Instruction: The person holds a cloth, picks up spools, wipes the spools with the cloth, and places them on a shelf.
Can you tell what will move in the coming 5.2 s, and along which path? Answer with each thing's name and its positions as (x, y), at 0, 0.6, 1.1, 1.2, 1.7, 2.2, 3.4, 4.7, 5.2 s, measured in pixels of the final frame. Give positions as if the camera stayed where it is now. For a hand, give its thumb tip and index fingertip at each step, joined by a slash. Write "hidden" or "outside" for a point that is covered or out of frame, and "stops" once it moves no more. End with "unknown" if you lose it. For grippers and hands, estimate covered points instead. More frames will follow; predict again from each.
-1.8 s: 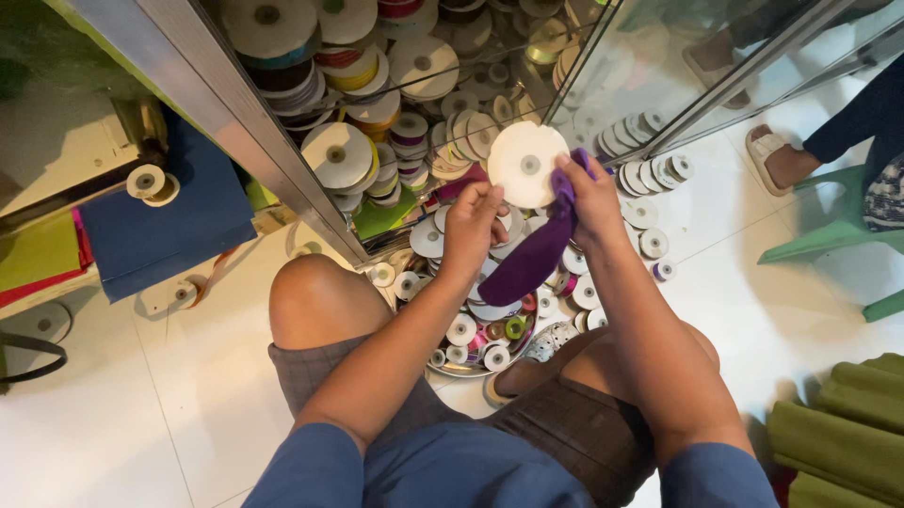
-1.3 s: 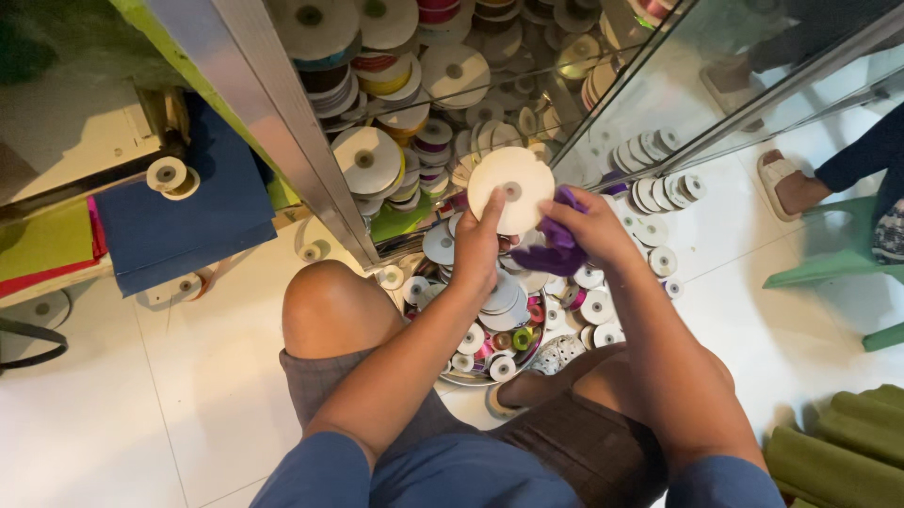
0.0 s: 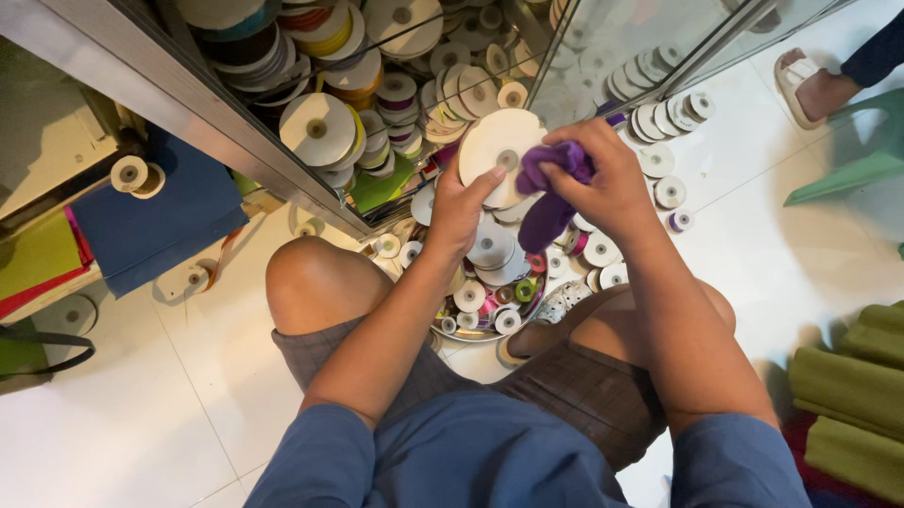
purple cloth: (549, 190) (546, 197) (538, 195) (535, 198) (526, 221) (520, 253) (533, 178) (522, 162) (548, 211)
white spool of green ribbon: (503, 158) (516, 170) (496, 176) (494, 176) (507, 169) (525, 185) (489, 177) (506, 198) (522, 184)
left hand: (504, 176)/(486, 147) (484, 168)/(512, 155) (468, 150)/(505, 131) (469, 151)/(504, 132) (502, 172)/(518, 129) (523, 222)/(542, 159) (468, 147)/(506, 134) (500, 182)/(525, 177) (514, 178)/(501, 152)
right hand: (543, 176)/(549, 145) (542, 181)/(544, 163) (542, 187)/(533, 167) (538, 192)/(531, 177) (524, 198)/(519, 182) (514, 213)/(503, 207) (527, 178)/(528, 162) (516, 159)/(521, 153) (529, 174)/(527, 165)

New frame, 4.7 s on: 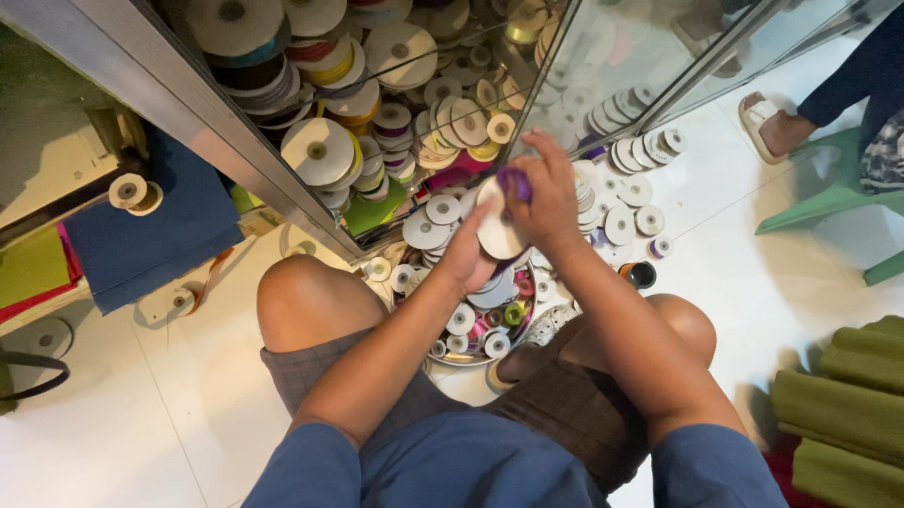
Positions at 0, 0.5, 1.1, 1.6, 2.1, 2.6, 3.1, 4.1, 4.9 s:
purple cloth: (516, 185) (539, 231) (510, 217) (518, 242) (506, 281) (498, 252) (483, 194) (542, 198) (498, 203)
white spool of green ribbon: (500, 219) (515, 206) (487, 199) (503, 201) (506, 196) (489, 194) (473, 179) (468, 182) (486, 199)
left hand: (494, 203)/(518, 200) (508, 200)/(495, 176) (452, 172)/(501, 172) (488, 182)/(518, 170) (505, 202)/(510, 180) (471, 188)/(501, 177) (430, 180)/(466, 176) (468, 168)/(476, 157) (453, 188)/(497, 178)
right hand: (510, 182)/(515, 177) (522, 196)/(520, 189) (501, 220)/(502, 203) (508, 220)/(514, 207) (507, 240)/(507, 222) (491, 215)/(495, 215) (450, 266)/(439, 220) (542, 170)/(565, 142) (471, 233)/(469, 220)

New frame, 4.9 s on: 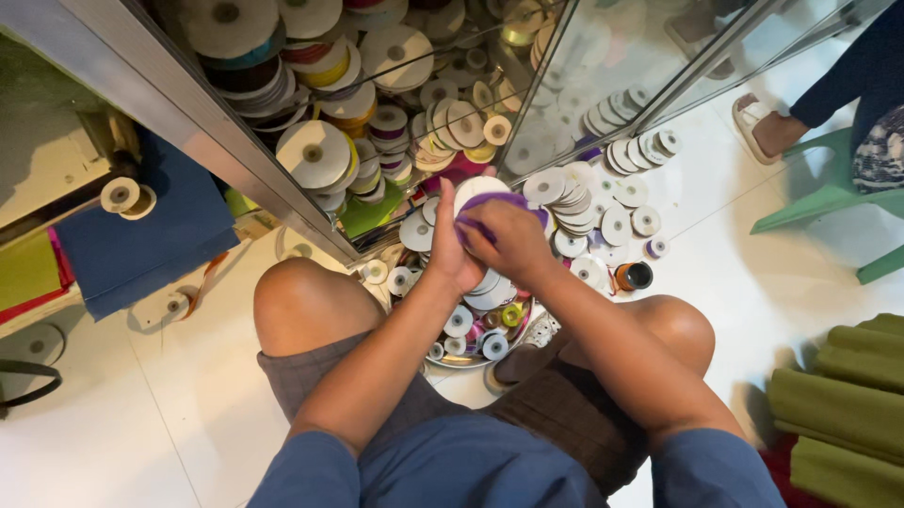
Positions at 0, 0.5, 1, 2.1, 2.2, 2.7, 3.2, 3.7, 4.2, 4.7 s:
purple cloth: (492, 206) (563, 204) (506, 195) (531, 231) (528, 238) (550, 204) (524, 228) (553, 189) (361, 253) (477, 216)
white spool of green ribbon: (480, 202) (465, 191) (481, 212) (488, 230) (488, 235) (479, 191) (494, 200) (509, 149) (318, 242) (434, 172)
left hand: (446, 191)/(490, 181) (407, 165)/(475, 142) (454, 188)/(504, 164) (488, 186)/(519, 211) (493, 195)/(514, 218) (476, 194)/(468, 171) (457, 194)/(475, 188) (596, 395)/(599, 412) unknown
right hand: (465, 236)/(463, 223) (592, 158)/(569, 153) (495, 207)/(493, 190) (507, 232)/(509, 209) (505, 234)/(511, 218) (542, 175)/(551, 170) (511, 193)/(522, 202) (532, 153)/(547, 144) (332, 246)/(347, 234) (454, 185)/(463, 181)

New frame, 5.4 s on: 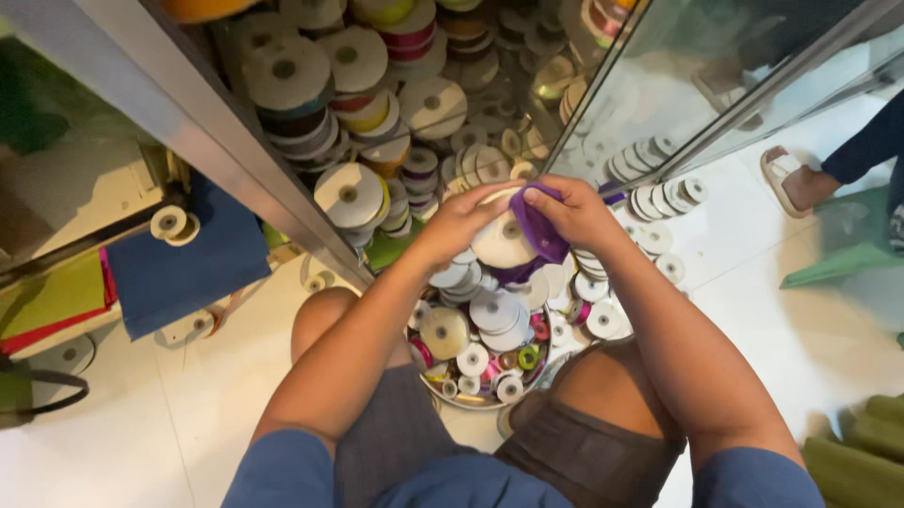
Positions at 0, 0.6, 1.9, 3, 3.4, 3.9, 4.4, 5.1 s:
purple cloth: (538, 229) (527, 213) (458, 151) (662, 263) (642, 253) (599, 186) (492, 189) (517, 235)
white spool of green ribbon: (508, 229) (495, 182) (428, 99) stops
white spool of pink ribbon: (493, 310) (493, 310) (493, 310) (507, 311) (505, 305) (494, 221) (494, 235) (503, 254)
left hand: (514, 208)/(518, 188) (476, 161)/(474, 142) (476, 212)/(486, 188) (494, 346)/(530, 299) (505, 343)/(526, 289) (476, 207)/(508, 199) (443, 183)/(500, 183) (499, 212)/(531, 234)
right hand: (524, 200)/(529, 211) (509, 186)/(513, 183) (450, 111)/(455, 103) (679, 226)/(675, 244) (643, 225)/(645, 245) (652, 156)/(640, 155) (483, 222)/(494, 203) (496, 265)/(496, 218)

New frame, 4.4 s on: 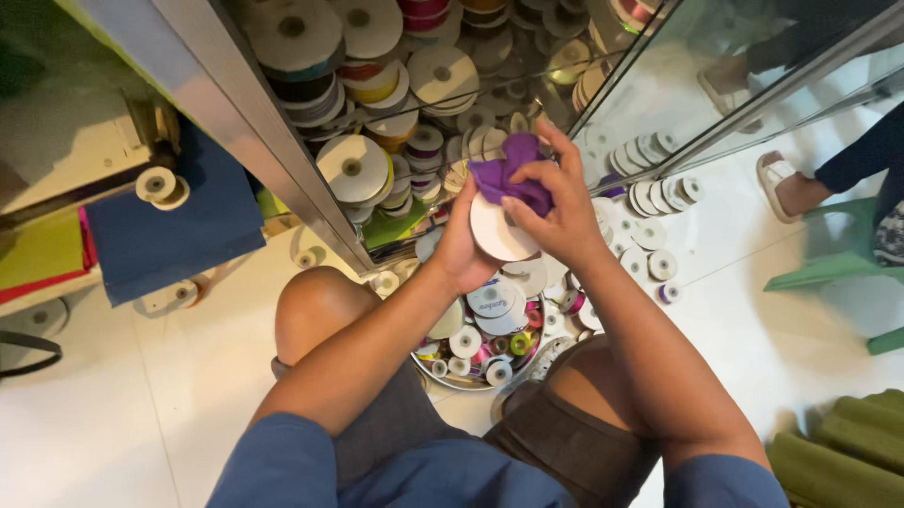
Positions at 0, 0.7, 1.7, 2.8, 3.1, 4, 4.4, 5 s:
purple cloth: (511, 176) (530, 225) (561, 228) (553, 229) (563, 241) (511, 285) (567, 220) (506, 227)
white spool of pink ribbon: (504, 224) (513, 244) (526, 257) (532, 264) (523, 233) (514, 262) (489, 202) (507, 206)
left hand: (458, 167)/(516, 171) (515, 201)/(542, 226) (533, 210)/(554, 243) (537, 216)/(555, 252) (509, 188)/(549, 219) (539, 247)/(541, 252) (465, 156)/(508, 181) (471, 176)/(526, 184)
right hand: (499, 211)/(512, 191) (506, 256)/(510, 207) (536, 240)/(537, 227) (528, 233)/(545, 238) (553, 193)/(560, 191) (594, 227)/(587, 167) (557, 216)/(569, 182) (512, 225)/(498, 210)

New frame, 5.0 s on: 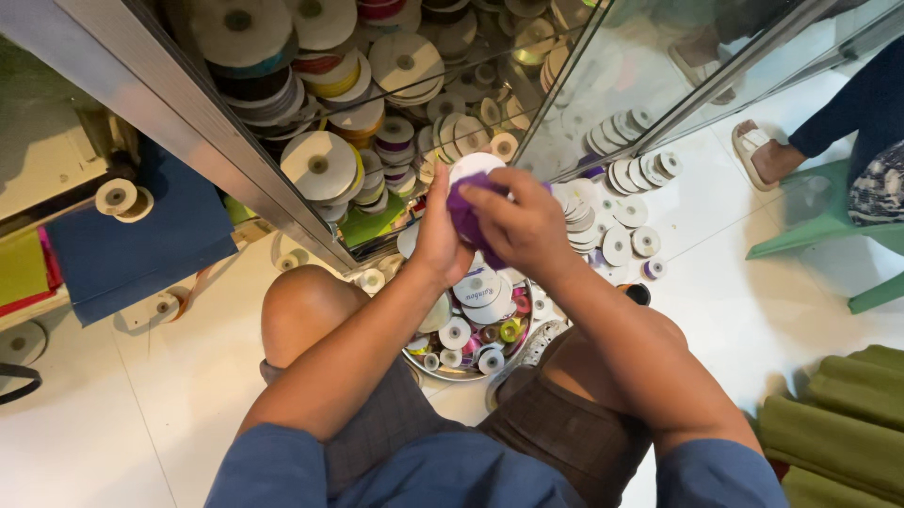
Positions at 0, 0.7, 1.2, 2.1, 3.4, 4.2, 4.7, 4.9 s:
purple cloth: (477, 212) (468, 204) (485, 212) (464, 234) (510, 207) (526, 198) (557, 218) (582, 173)
white spool of pink ribbon: (477, 190) (469, 183) (461, 184) (466, 191) (496, 212) (510, 207) (517, 204) (511, 189)
left hand: (438, 162)/(495, 167) (420, 156)/(483, 160) (418, 155)/(464, 145) (432, 167)/(478, 166) (488, 214)/(500, 169) (514, 251)/(515, 246) (516, 237)/(520, 235) (507, 221)/(511, 206)
right hand: (484, 209)/(469, 195) (468, 222)/(463, 191) (496, 230)/(481, 209) (466, 250)/(456, 226) (511, 185)/(507, 153) (473, 246)/(471, 209) (579, 142)/(565, 156) (593, 146)/(591, 136)

